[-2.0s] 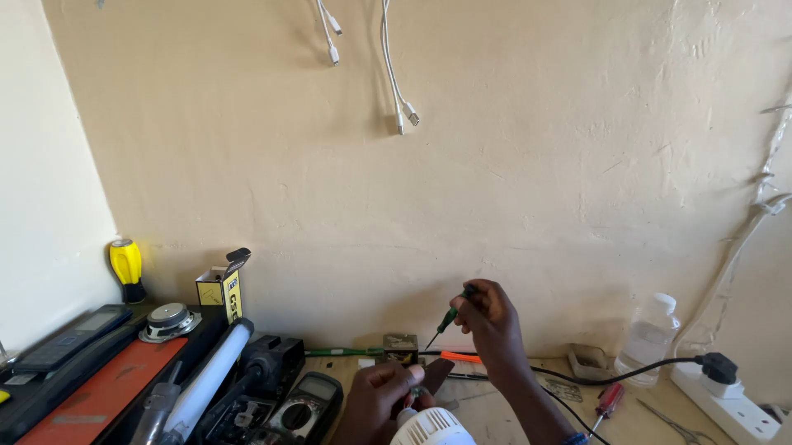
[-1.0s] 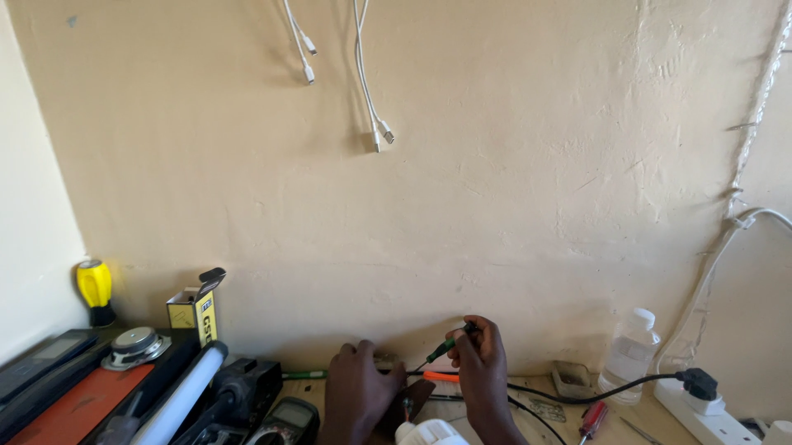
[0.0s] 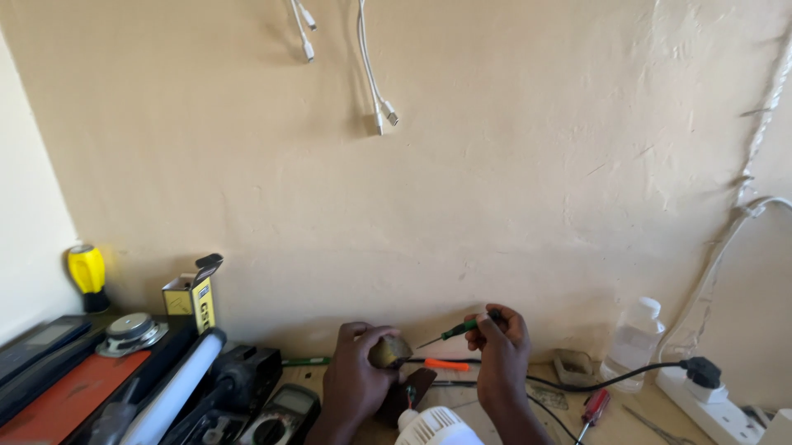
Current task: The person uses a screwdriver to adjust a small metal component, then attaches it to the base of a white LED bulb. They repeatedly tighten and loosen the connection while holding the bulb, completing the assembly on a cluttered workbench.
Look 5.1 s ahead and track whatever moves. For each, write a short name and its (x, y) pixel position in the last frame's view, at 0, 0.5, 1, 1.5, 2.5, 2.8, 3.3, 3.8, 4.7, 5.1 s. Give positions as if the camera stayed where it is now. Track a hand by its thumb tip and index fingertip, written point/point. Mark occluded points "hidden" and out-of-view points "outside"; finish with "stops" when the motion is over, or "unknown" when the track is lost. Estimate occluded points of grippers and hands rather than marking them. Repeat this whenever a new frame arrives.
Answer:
green precision screwdriver: (457, 330) (458, 330) (447, 322) (414, 329) (420, 333) (402, 320) (381, 329) (411, 317) stops
metal tweezers: (453, 383) (453, 383) (453, 383) (453, 377) (453, 367) (459, 322) (433, 331) (324, 305) (353, 313) (359, 314)
orange-handled soldering iron: (447, 365) (447, 365) (447, 365) (447, 365) (447, 365) (447, 365) (447, 365) (428, 359) hidden hidden
left hand: (402, 373)/(395, 323) (395, 359)/(373, 316) (379, 368)/(368, 342) (361, 358)/(361, 336) (421, 361)/(424, 340) (396, 352)/(401, 311) (414, 353)/(411, 330) (345, 317)/(338, 311) (362, 331)/(360, 324) (356, 324)/(355, 322)
right hand: (484, 316)/(487, 306) (482, 315)/(486, 305) (458, 310)/(463, 292) (426, 340)/(424, 289) (460, 349)/(459, 337) (470, 316)/(481, 302) (438, 329)/(441, 315) (432, 359)/(423, 351) (429, 365)/(419, 356) (425, 364)/(419, 356)

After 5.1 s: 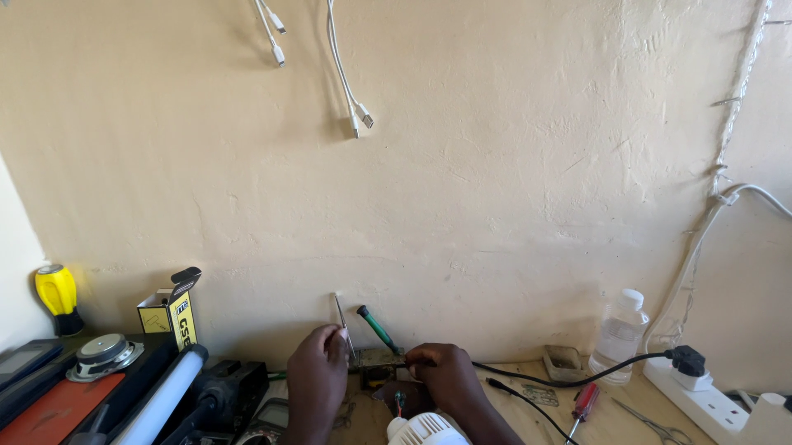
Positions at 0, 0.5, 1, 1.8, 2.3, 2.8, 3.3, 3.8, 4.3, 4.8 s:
left hand: (341, 333)/(340, 330) (348, 336)/(345, 335) (350, 336)/(346, 336) (361, 336)/(354, 335) (362, 337)/(356, 336) (380, 345)/(375, 345) (362, 335)/(366, 331) (379, 347)/(377, 342) (386, 355)/(382, 346) (361, 351)/(361, 349)
right hand: (414, 369)/(408, 360) (414, 364)/(410, 357) (411, 355)/(394, 335) (454, 405)/(455, 396) (441, 395)/(447, 393) (447, 338)/(435, 328) (429, 324)/(428, 333) (417, 337)/(412, 340) (416, 338)/(406, 340) (411, 350)/(405, 355)

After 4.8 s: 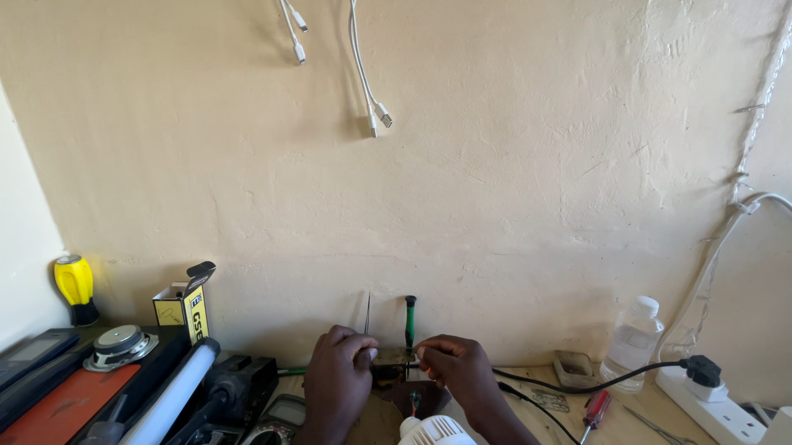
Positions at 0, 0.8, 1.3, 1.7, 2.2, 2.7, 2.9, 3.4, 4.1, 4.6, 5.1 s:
metal tweezers: (368, 314) (396, 335) stops
dark sandpaper piece: (415, 398) (415, 398) (415, 397) (404, 351) (395, 360) (382, 367) (325, 337) (312, 358) (292, 390) stops
small white bulb base cap: hidden hidden hidden hidden hidden hidden (341, 381) (341, 381) (351, 357) (358, 341) (379, 348)
left hand: (372, 351)/(372, 349) (369, 357)/(375, 346) (366, 330)/(359, 328) (377, 329)/(379, 351) (387, 342)/(387, 342) (371, 344)/(366, 348) (308, 321)/(306, 328) (287, 347)/(287, 346) (356, 381)/(348, 368) (350, 334)/(350, 320) (372, 346)/(375, 330)
right hand: (422, 351)/(416, 356) (432, 353)/(428, 355) (429, 387)/(430, 376) (437, 355)/(438, 344) (419, 351)/(415, 352) (412, 350)/(400, 348) (414, 348)/(402, 346) (418, 344)/(410, 352) (410, 389)/(410, 395) (421, 413)/(406, 394) (421, 361)/(414, 348)

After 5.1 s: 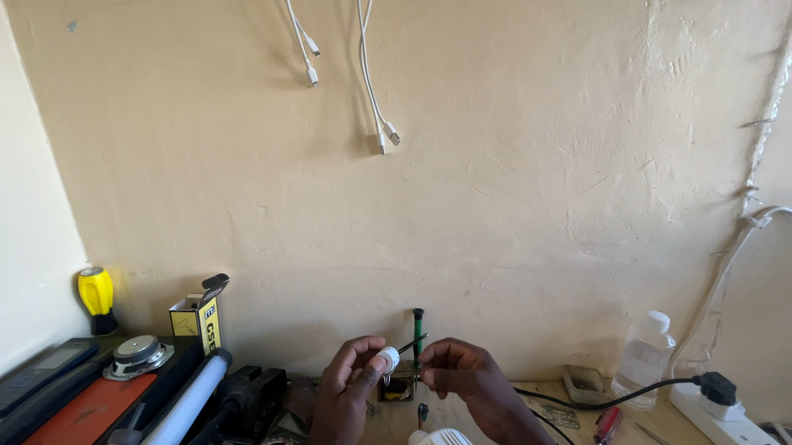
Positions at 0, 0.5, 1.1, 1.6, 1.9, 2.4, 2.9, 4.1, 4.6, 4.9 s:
small white bulb base cap: (386, 360) (428, 355) (463, 354) (468, 365) (471, 371) (426, 372) hidden hidden hidden hidden
white LED bulb: (441, 439) (441, 439) (393, 431) (355, 427) (362, 431) (377, 440) outside (379, 346) (398, 335) (394, 346)
left hand: (379, 357)/(383, 341) (407, 364)/(401, 369) (378, 357)/(390, 376) (354, 350)/(367, 362) (366, 354)/(377, 369) (396, 379)/(404, 404) (403, 396)/(414, 414) (356, 365)/(384, 344) (387, 387)/(396, 372) (396, 397)/(400, 386)
right hand: (427, 373)/(421, 360) (434, 367)/(426, 342) (448, 362)/(452, 352) outside/(431, 442) (453, 384)/(456, 379) (434, 376)/(425, 364) (419, 410)/(407, 404) (431, 377)/(424, 367) (425, 399)/(416, 388) (421, 406)/(414, 395)

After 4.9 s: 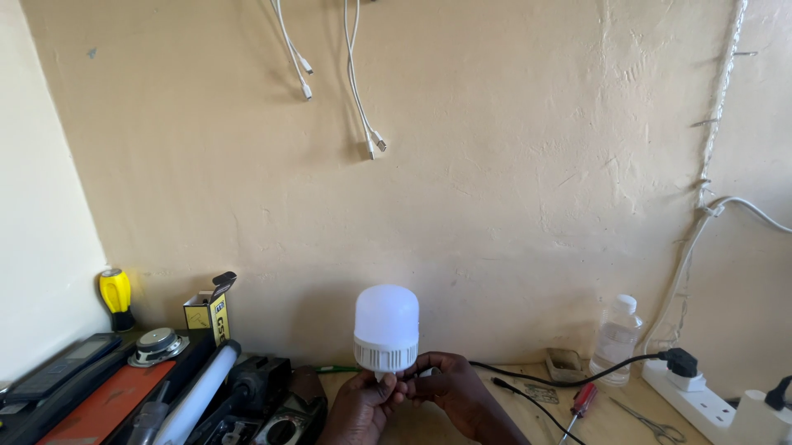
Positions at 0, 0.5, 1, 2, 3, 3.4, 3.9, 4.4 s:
small white bulb base cap: hidden (423, 381) (412, 383) (407, 380) (404, 375) (399, 376) (400, 379) (411, 377)
white LED bulb: (386, 330) (362, 344) (357, 343) (340, 343) (348, 344) (346, 344) (351, 345) (354, 342)
left hand: (391, 379)/(395, 370) (392, 392)/(390, 376) (387, 383)/(381, 367) (377, 374)/(370, 360) (383, 378)/(374, 362) (385, 378)/(374, 359) (384, 378)/(378, 362) (398, 388)/(390, 358)
right hand: (412, 383)/(406, 374) (415, 390)/(411, 373) (414, 398)/(408, 373) (409, 394)/(406, 368) (420, 371)/(418, 370) (413, 379)/(413, 371) (413, 362)/(411, 375) (413, 371)/(417, 374)

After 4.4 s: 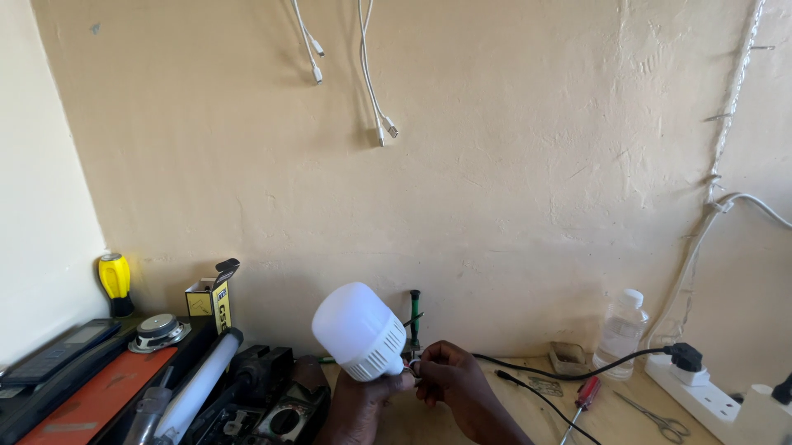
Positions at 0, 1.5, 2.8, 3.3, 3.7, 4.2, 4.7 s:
small white bulb base cap: (416, 367) (412, 384) (414, 376) hidden hidden hidden hidden
left hand: (403, 377)/(395, 348) (359, 354)/(361, 328) (364, 342)/(355, 325) (362, 344)/(355, 326) (366, 345)/(359, 326) (367, 345)/(363, 328) (371, 347)/(367, 326)
right hand: (418, 362)/(421, 365) (424, 368)/(421, 373) (412, 374)/(412, 359) (407, 373)/(406, 360) (406, 379)/(410, 367) (409, 378)/(415, 371) (413, 378)/(418, 367)

